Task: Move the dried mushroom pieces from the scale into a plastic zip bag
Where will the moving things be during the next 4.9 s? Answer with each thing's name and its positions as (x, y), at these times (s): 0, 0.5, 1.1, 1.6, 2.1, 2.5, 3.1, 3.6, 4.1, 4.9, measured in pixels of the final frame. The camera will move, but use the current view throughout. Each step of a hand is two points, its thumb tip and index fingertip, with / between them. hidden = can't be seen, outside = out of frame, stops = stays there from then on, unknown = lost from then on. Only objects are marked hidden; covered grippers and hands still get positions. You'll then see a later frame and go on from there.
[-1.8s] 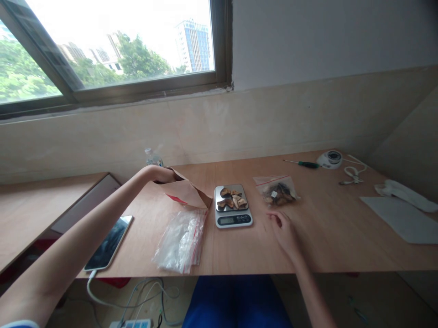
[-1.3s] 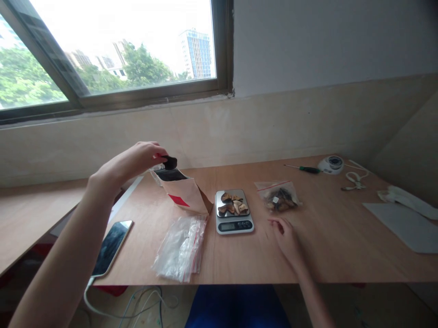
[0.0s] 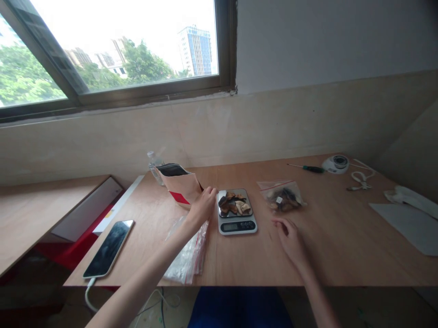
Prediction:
clear plastic zip bag: hidden hidden (183, 244) (183, 244) (182, 237) (182, 232) (210, 213) (205, 218) (214, 223) (210, 224)
pale dried mushroom piece: (242, 207) (242, 207) (242, 207) (242, 207) (242, 207) (242, 207) (242, 207) (241, 206) (223, 212) (213, 229)
left hand: (211, 199)/(218, 196) (200, 202)/(202, 203) (199, 241)/(197, 247) (170, 187)/(173, 183) unknown
right hand: (278, 223)/(273, 221) (279, 223)/(273, 222) (279, 225)/(273, 223) (279, 224)/(273, 223) (279, 224)/(273, 223) (236, 239)/(229, 234) (231, 219)/(229, 227) (241, 209)/(244, 205) (230, 219)/(229, 209) (231, 212)/(229, 205)

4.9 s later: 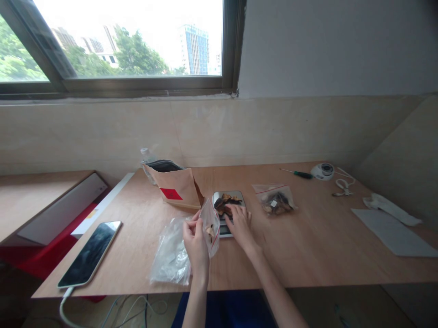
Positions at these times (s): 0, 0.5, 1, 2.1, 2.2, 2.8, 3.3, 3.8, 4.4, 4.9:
dark dried mushroom piece: (218, 202) (218, 202) (219, 203) (207, 209) hidden hidden hidden hidden hidden hidden
brown dried mushroom piece: (225, 211) (225, 212) (204, 219) (206, 223) (206, 223) (205, 222) hidden hidden hidden hidden
tan dried mushroom piece: (227, 198) hidden hidden hidden hidden (225, 200) (208, 215) (205, 225) stops
small dark dried mushroom piece: (237, 202) (237, 202) (237, 202) (237, 202) (237, 202) (237, 202) (237, 202) (235, 203) (225, 201) (208, 219)
right hand: (228, 214)/(226, 207) (231, 207)/(224, 204) (224, 203)/(218, 199) (212, 205)/(211, 200) (212, 204)/(211, 200) (223, 204)/(224, 195) (205, 221)/(204, 208) (234, 204)/(232, 197) (230, 201)/(226, 198) (216, 214)/(209, 211)

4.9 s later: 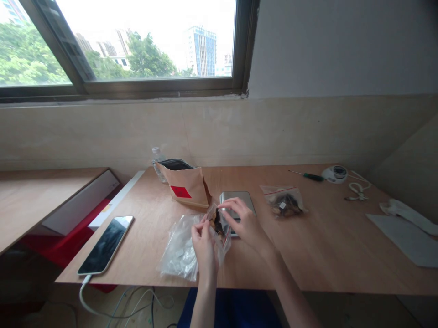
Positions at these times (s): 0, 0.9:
clear plastic zip bag: (219, 231) (234, 233)
left hand: (207, 220)/(206, 226) (212, 220)/(215, 213)
right hand: (225, 212)/(218, 209) (254, 226)/(243, 218)

